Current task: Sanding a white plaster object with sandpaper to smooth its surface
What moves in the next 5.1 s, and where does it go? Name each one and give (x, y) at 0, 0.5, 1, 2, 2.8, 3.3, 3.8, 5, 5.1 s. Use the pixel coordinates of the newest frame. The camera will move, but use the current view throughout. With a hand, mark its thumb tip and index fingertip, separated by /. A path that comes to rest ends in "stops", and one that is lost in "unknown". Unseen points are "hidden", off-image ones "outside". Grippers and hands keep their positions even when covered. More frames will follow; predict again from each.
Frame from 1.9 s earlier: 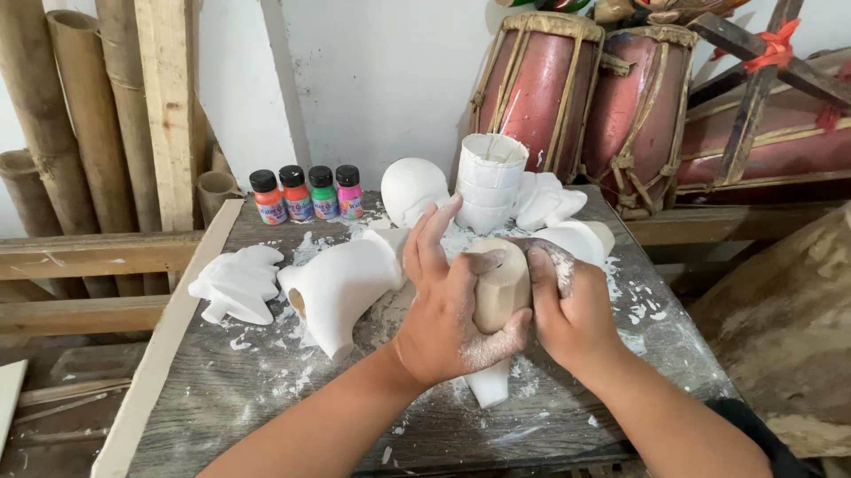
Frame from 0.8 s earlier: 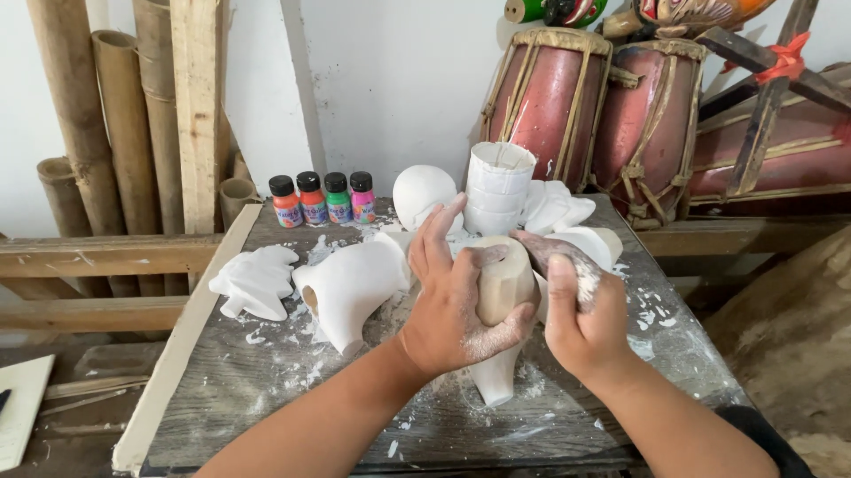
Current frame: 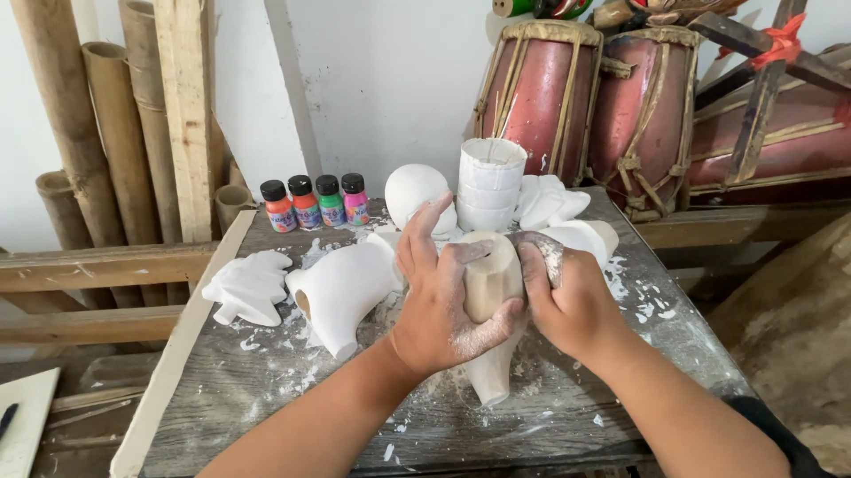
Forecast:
folded reddish-brown sandpaper: (540, 252) (550, 249) (543, 251) (549, 246) (547, 252) (552, 246) (542, 250) (557, 236) (561, 237)
left hand: (516, 304)/(483, 248) (519, 305)/(483, 252) (520, 308)/(485, 250) (522, 307)/(487, 251) (517, 305)/(484, 250) (519, 306)/(484, 249) (521, 304)/(484, 249) (510, 295)/(470, 232) (504, 288)/(467, 225)
right hand: (522, 248)/(511, 269) (554, 253)/(560, 303) (527, 241)/(516, 246) (544, 242)/(544, 284) (534, 249)/(538, 283) (549, 242)/(550, 283) (525, 241)/(506, 241) (579, 219)/(570, 269) (585, 227)/(571, 274)

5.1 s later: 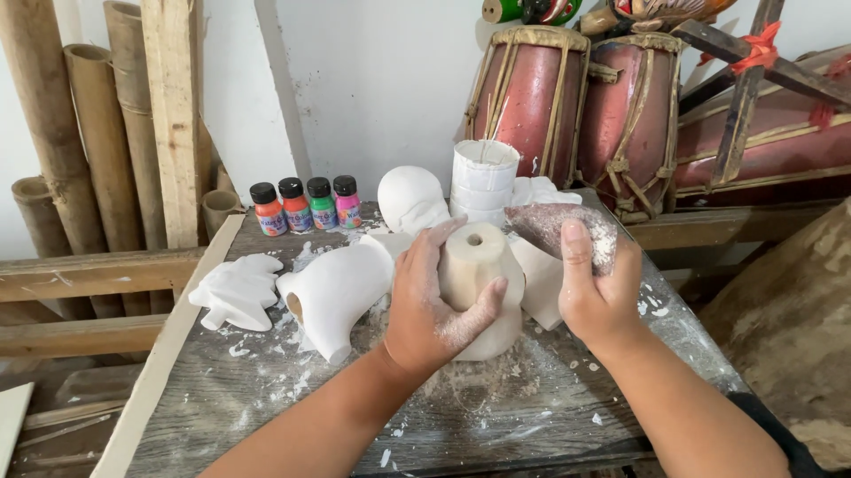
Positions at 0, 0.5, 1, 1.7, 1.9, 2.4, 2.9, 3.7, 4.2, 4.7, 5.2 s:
folded reddish-brown sandpaper: (557, 232) (554, 252) (544, 241) (554, 252) (546, 244) (539, 245) (547, 246) (552, 246) (539, 241) (543, 242) (551, 243)
left hand: (502, 284)/(463, 221) (510, 284)/(481, 233) (508, 283)/(481, 230) (507, 287)/(482, 234) (509, 285)/(482, 230) (506, 285)/(481, 229) (507, 285)/(479, 228) (510, 290)/(483, 233) (505, 282)/(480, 226) (504, 282)/(476, 226) (509, 288)/(482, 232)
right hand: (581, 222)/(568, 270) (551, 240)/(553, 297) (530, 225)/(551, 280) (526, 222)/(543, 278) (534, 229)/(548, 286) (527, 227)/(544, 284) (535, 234)/(549, 290) (545, 230)/(556, 289) (542, 235)/(550, 290) (532, 231)/(551, 287) (561, 231)/(561, 288)

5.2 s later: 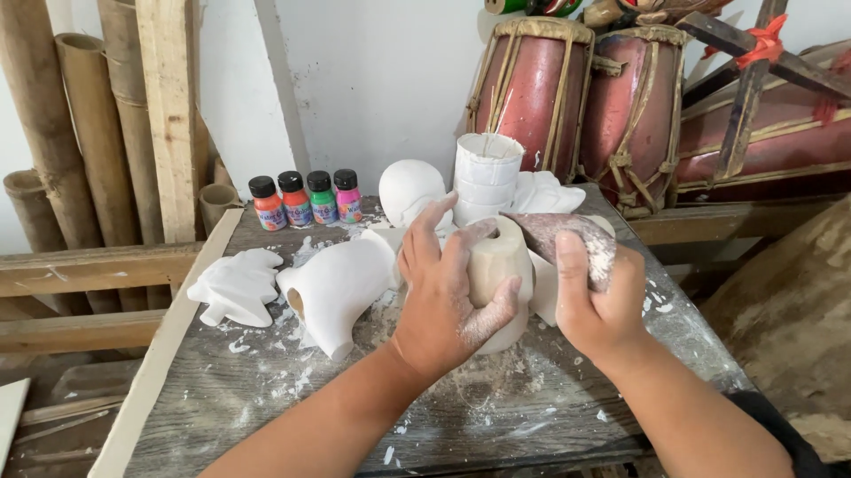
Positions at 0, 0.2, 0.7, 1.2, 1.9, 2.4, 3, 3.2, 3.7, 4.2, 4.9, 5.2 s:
folded reddish-brown sandpaper: (562, 239) (553, 236) (556, 237) (561, 243) (549, 236) (558, 232) (555, 235) (550, 240) (564, 238) (562, 235) (567, 211) (587, 212)
left hand: (518, 285)/(491, 227) (515, 279)/(489, 224) (513, 275)/(485, 218) (518, 284)/(491, 226) (516, 279)/(487, 221) (536, 295)/(493, 221) (535, 295)/(490, 221) (535, 294)/(490, 220) (534, 294)/(490, 219) (535, 296)/(491, 222) (526, 288)/(449, 202) (526, 324)/(496, 235)
right hand: (573, 227)/(572, 285) (561, 230)/(567, 288) (547, 227)/(561, 286) (553, 228)/(562, 285) (550, 229)/(558, 286) (546, 224)/(552, 266) (542, 227)/(526, 244) (533, 230)/(514, 238) (557, 237)/(569, 284) (554, 232)/(565, 279) (588, 195)/(593, 248) (614, 211)/(622, 214)

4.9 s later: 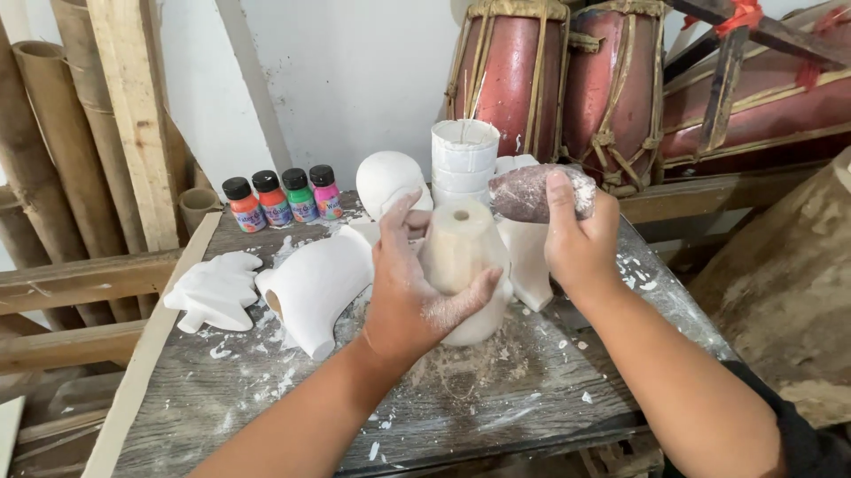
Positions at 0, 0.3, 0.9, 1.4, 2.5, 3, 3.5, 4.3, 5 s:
beige carved puppet torso: (465, 268) (480, 277) (475, 272) (472, 274) (481, 294) stops
folded reddish-brown sandpaper: (539, 194) (559, 193) (560, 197) (541, 199) (503, 216) (504, 215) (497, 228) (518, 216) (500, 210)
left hand: (496, 274)/(414, 193) (498, 311)/(462, 223) (501, 302)/(485, 240) (511, 296)/(460, 226) (514, 312)/(467, 257) (516, 313)/(470, 254) (509, 314)/(461, 269) (511, 316)/(463, 265) (521, 320)/(473, 261)
right hand: (558, 177)/(566, 230) (585, 191)/(595, 194) (593, 190)/(592, 213) (519, 207)/(513, 191) (506, 236)/(498, 228) (512, 228)/(497, 230) (514, 244)/(501, 250) (523, 225)/(511, 245) (502, 219)/(496, 225)

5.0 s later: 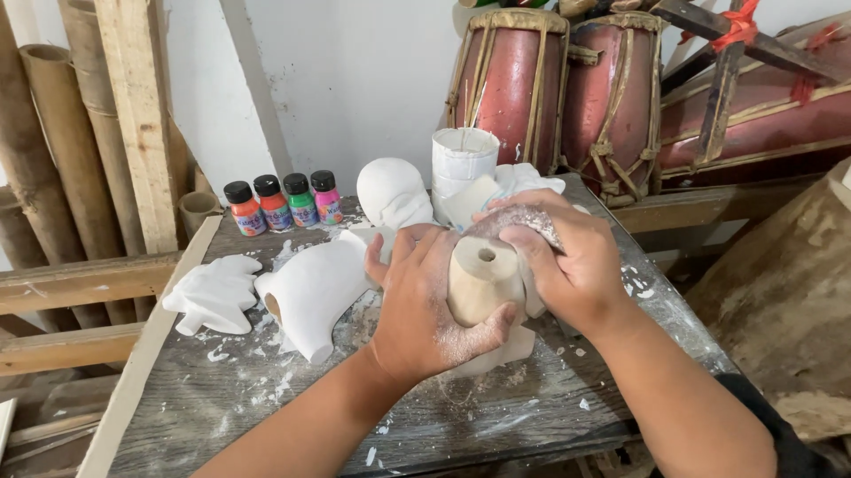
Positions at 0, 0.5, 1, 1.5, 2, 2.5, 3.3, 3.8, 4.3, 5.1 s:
beige carved puppet torso: (484, 293) (487, 296) (486, 297) (465, 298) (460, 299) (458, 295) stops
folded reddish-brown sandpaper: (501, 216) (497, 227) (524, 194) (524, 199) (478, 232) (461, 227) (462, 224) (461, 231) (490, 226) (477, 200)
left hand: (522, 326)/(474, 267) (521, 320)/(481, 263) (521, 336)/(484, 259) (500, 321)/(474, 227) (498, 310)/(451, 260) (491, 307)/(441, 265) (494, 306)/(444, 258) (494, 311)/(447, 261) (502, 316)/(460, 249) (491, 299)/(449, 240)
right hand: (503, 225)/(498, 232) (512, 229)/(491, 244) (520, 201)/(516, 202) (542, 188)/(543, 223) (479, 280)/(472, 269) (469, 272)/(457, 262) (476, 267)/(469, 258) (464, 270)/(458, 266) (498, 247)/(498, 241) (482, 233)/(474, 224)

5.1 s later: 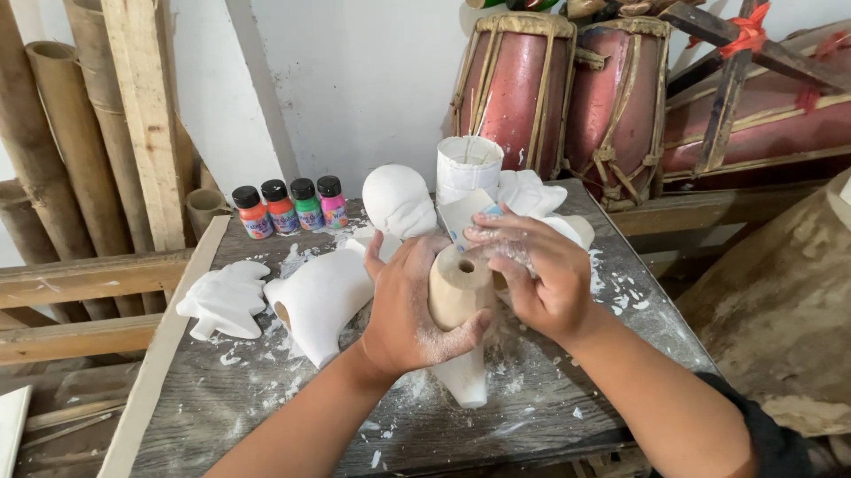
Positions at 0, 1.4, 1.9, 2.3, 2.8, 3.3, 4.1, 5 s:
beige carved puppet torso: (460, 308) (459, 310) (458, 309) (458, 308) (460, 301) (459, 289) (456, 285) (452, 281)
folded reddish-brown sandpaper: (480, 227) (475, 245) (472, 243) (520, 191) (506, 224) (501, 242) (508, 244) (499, 243)
left hand: (491, 319)/(453, 260) (491, 320)/(445, 275) (489, 321)/(442, 278) (492, 327)/(458, 266) (493, 329)/(454, 255) (444, 262)/(437, 236) (494, 284)/(443, 233) (486, 273)/(427, 229)
right hand: (484, 260)/(476, 247) (491, 274)/(470, 270) (489, 276)/(474, 268) (520, 195)/(512, 203) (525, 194)/(521, 242) (510, 251)/(472, 217) (503, 252)/(470, 209) (487, 232)/(456, 236)

